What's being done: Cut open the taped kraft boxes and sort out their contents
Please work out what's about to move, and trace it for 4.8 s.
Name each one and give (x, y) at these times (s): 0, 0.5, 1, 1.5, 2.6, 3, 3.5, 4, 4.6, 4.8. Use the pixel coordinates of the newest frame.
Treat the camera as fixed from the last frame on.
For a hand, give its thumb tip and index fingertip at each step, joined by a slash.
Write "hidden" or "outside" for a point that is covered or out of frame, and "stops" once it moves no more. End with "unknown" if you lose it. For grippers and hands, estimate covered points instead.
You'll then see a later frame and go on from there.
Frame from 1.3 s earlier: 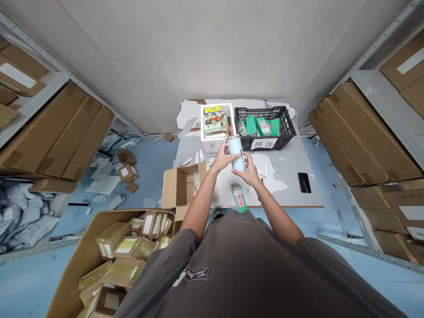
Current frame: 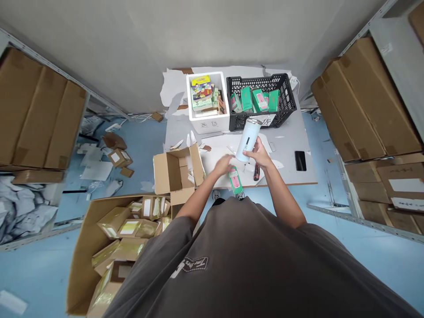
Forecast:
light blue tumbler with steel lid: (248, 140) (256, 144) (242, 152) (234, 160) (231, 166) (229, 163) hidden hidden hidden hidden
green and pink product box: (235, 181) (235, 174) (230, 166) (225, 166) (230, 170) (229, 166) stops
left hand: (232, 163)/(235, 157) (236, 184)/(243, 179) (231, 172)/(228, 162) (233, 172)/(228, 163) (232, 169)/(235, 163) (227, 163)/(227, 157) (230, 163)/(228, 160) (232, 170)/(231, 162) (233, 174)/(228, 159) (234, 171)/(228, 159)
right hand: (242, 152)/(248, 135) (249, 153)/(256, 137) (236, 163)/(243, 147) (230, 165)/(232, 158) (230, 173)/(229, 157) (232, 171)/(231, 154) (232, 163)/(235, 156) (231, 159)/(235, 159) (232, 174)/(233, 159) (230, 171)/(231, 160)

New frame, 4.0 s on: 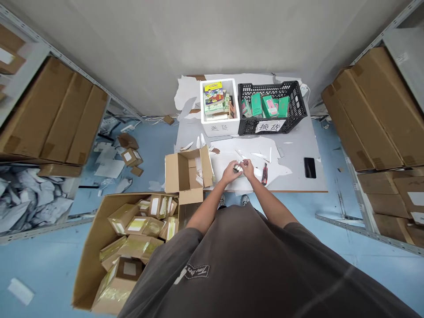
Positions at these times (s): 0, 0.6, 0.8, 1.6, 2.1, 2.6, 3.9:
green and pink product box: (238, 168) (241, 167) (239, 167) (271, 103) (288, 88) (272, 96) hidden
open kraft cardboard box: (189, 173) (189, 173) (189, 173) (189, 173) (189, 173) (189, 173) (245, 155)
left hand: (240, 172)/(240, 165) (241, 177)/(236, 161) (241, 174)/(236, 162) (267, 112)/(260, 96) (276, 87)/(268, 77) (209, 132)/(206, 120) (233, 181)/(233, 181)
right hand: (240, 162)/(243, 161) (239, 176)/(241, 162) (237, 174)/(239, 162) (266, 117)/(274, 106) (286, 93)/(296, 82) (232, 126)/(233, 110) (251, 183)/(253, 180)

